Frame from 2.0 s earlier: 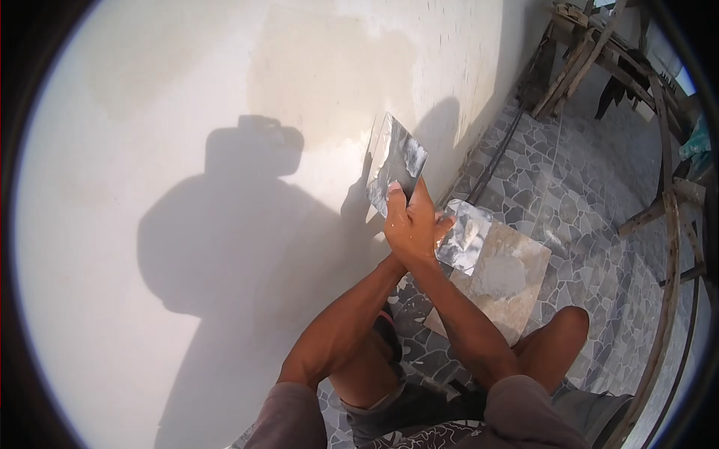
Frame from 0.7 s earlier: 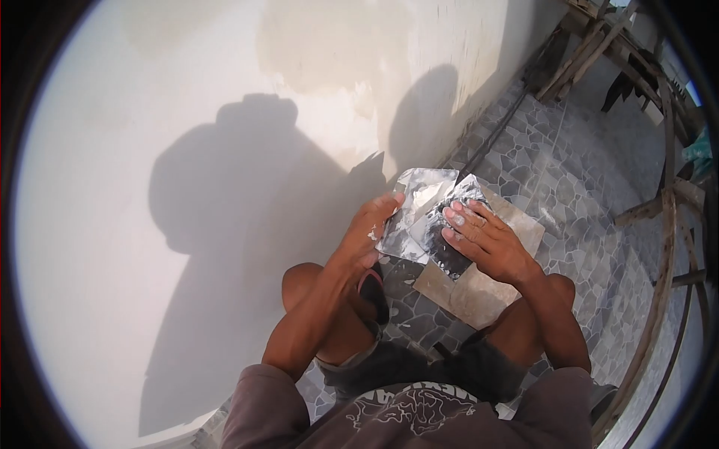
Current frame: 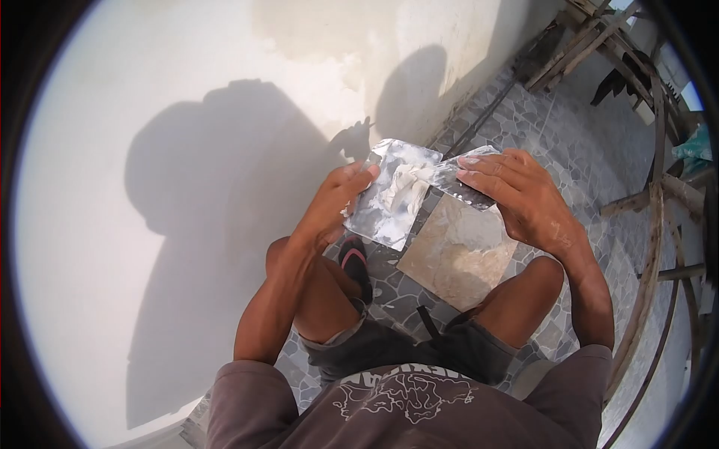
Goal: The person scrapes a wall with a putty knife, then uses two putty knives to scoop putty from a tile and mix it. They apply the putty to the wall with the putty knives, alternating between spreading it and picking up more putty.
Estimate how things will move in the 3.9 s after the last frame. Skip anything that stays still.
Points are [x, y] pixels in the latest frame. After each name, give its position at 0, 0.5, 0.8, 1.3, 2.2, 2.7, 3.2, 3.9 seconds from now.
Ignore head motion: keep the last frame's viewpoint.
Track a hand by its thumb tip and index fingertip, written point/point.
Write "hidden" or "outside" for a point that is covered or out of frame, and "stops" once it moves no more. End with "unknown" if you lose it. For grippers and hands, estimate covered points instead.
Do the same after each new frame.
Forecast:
wide metal putty knife with rounded corner: [392, 193] [397, 178] [431, 190] [409, 217] [342, 279] [336, 288] [318, 290] [312, 267]
metal putty knife with black grip: [465, 176] [465, 239] [447, 243] [434, 241] [372, 257] [385, 241] [342, 295] [349, 281]
left hand: [375, 165]/[387, 169] [377, 188]/[381, 195] [412, 217]/[406, 203] [400, 246]/[392, 229] [360, 297]/[332, 280] [328, 296]/[322, 289] [300, 281]/[318, 275] [292, 258]/[307, 251]
right hand: [495, 189]/[469, 171] [477, 246]/[477, 231] [460, 248]/[457, 230] [442, 238]/[434, 225] [388, 252]/[380, 245] [405, 245]/[400, 225] [358, 308]/[327, 306] [390, 285]/[346, 286]

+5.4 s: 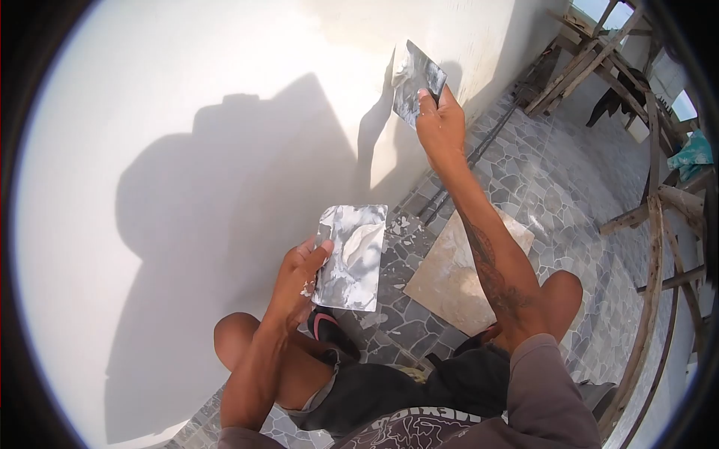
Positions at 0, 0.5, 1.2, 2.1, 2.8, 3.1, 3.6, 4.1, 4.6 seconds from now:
wide metal putty knife with rounded corner: [351, 256] [320, 271] [294, 279] [274, 288] [238, 292] stops
metal putty knife with black grip: [417, 84] [379, 77] [303, 198] [326, 120] [282, 252] [404, 87] [306, 141] [330, 186] [399, 98]
left hand: [331, 242]/[343, 240] [294, 258]/[309, 249] [259, 274]/[273, 250] [239, 281]/[254, 257] [202, 275]/[219, 254] [199, 278]/[218, 258] [197, 278]/[216, 251] [197, 283]/[213, 255] [196, 283]/[211, 261]
right hand: [420, 94]/[418, 80] [375, 105]/[381, 72] [312, 217]/[294, 191] [337, 149]/[329, 109] [294, 263]/[274, 246] [396, 112]/[403, 85] [320, 172]/[308, 131] [344, 203]/[328, 176] [397, 116]/[401, 86]

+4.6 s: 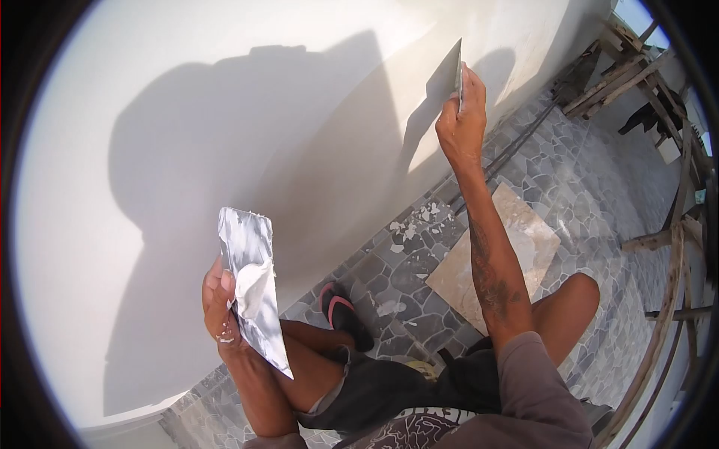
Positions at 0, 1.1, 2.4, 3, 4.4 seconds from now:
wide metal putty knife with rounded corner: [253, 287] [322, 251] [357, 207] [403, 217] [373, 264]
metal putty knife with black grip: [460, 79] [429, 189] [474, 245] [428, 248] [450, 79]
left hand: [206, 273]/[225, 244] [288, 237]/[309, 225] [332, 215]/[339, 205] [389, 252]/[384, 229] [345, 252]/[351, 273]
right hand: [455, 98]/[462, 65] [434, 213]/[424, 204] [485, 256]/[477, 244] [435, 255]/[428, 246] [452, 110]/[453, 70]

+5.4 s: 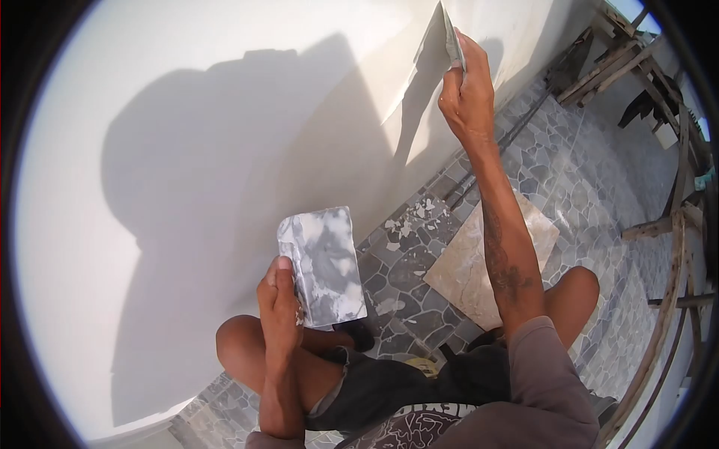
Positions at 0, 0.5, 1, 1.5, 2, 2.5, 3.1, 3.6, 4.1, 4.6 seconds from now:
wide metal putty knife with rounded corner: [322, 266] [312, 271] [313, 274] [314, 278] [314, 280] [321, 283] [325, 281] [317, 281] stops
metal putty knife with black grip: [453, 45] [369, 159] [411, 143] [348, 5] [300, 168] [372, 138] [368, 113] [356, 201] [450, 11] [422, 100]
left hand: [281, 261]/[305, 268] [270, 265]/[293, 260] [270, 265]/[294, 257] [268, 268]/[295, 259] [262, 263]/[291, 255] [277, 262]/[303, 253] [280, 260]/[305, 251] [277, 259]/[302, 251] stops
right hand: [458, 68]/[455, 33] [375, 177]/[373, 142] [420, 152]/[410, 140] [375, 36]/outside [303, 183]/[290, 157] [383, 165]/[369, 124] [378, 136]/[370, 103] [363, 221]/[353, 206] [447, 45]/[449, 7] [424, 128]/[426, 93]

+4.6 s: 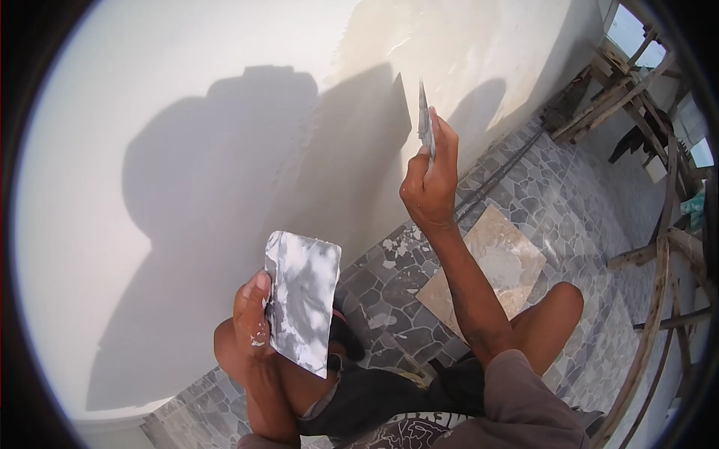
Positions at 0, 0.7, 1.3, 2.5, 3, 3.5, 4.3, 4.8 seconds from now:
metal putty knife with black grip: [426, 121] [430, 74] [358, 75] [461, 99] [444, 61] [464, 89] [450, 38] [461, 135]
right hand: [425, 151]/[430, 114] [431, 112]/[438, 61] [398, 114]/[388, 60] [457, 121]/[459, 105] [440, 95]/[453, 58] [453, 102]/[460, 92] [444, 68]/[457, 32] [459, 140]/[461, 130]

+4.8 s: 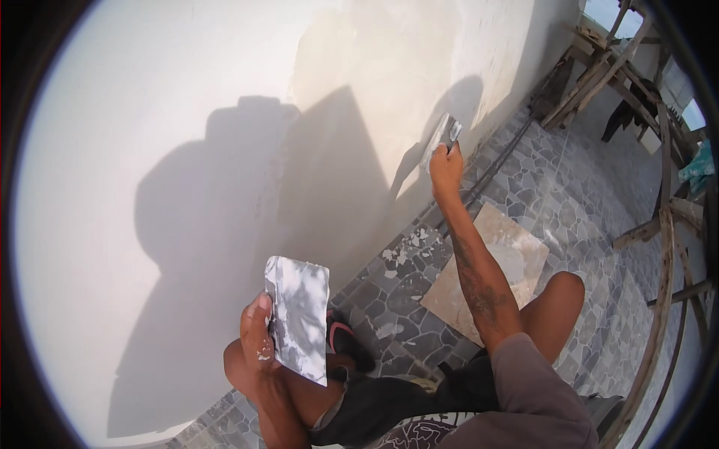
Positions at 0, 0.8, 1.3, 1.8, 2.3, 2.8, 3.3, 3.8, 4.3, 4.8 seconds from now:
metal putty knife with black grip: [443, 139] [447, 117] [347, 117] [426, 169] [395, 169] [396, 197] [378, 197] [440, 155] [388, 194] [409, 215]
right hand: [441, 145]/[442, 135] [445, 121]/[441, 113] [362, 160]/[354, 110] [425, 170]/[424, 157] [395, 193]/[398, 168] [394, 204]/[395, 192] [381, 216]/[378, 194] [440, 174]/[440, 156] [383, 216]/[393, 187] [410, 218]/[408, 214]

